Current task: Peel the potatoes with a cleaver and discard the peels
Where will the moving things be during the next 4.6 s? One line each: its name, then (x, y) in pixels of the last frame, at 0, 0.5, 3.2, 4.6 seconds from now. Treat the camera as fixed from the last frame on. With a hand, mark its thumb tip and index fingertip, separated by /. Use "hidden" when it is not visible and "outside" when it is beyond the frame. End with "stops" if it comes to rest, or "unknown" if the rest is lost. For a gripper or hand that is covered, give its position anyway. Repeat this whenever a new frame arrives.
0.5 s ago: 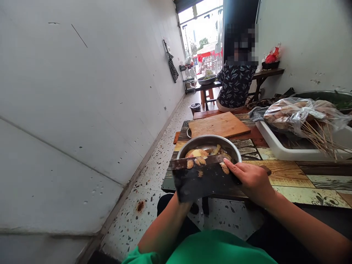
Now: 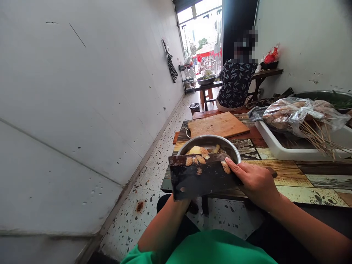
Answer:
dark steel cleaver: (202, 175) (210, 170) (196, 192) (201, 185)
right hand: (238, 170)/(227, 160) (242, 168)/(229, 159) (231, 179)/(221, 168) (236, 172)/(225, 162)

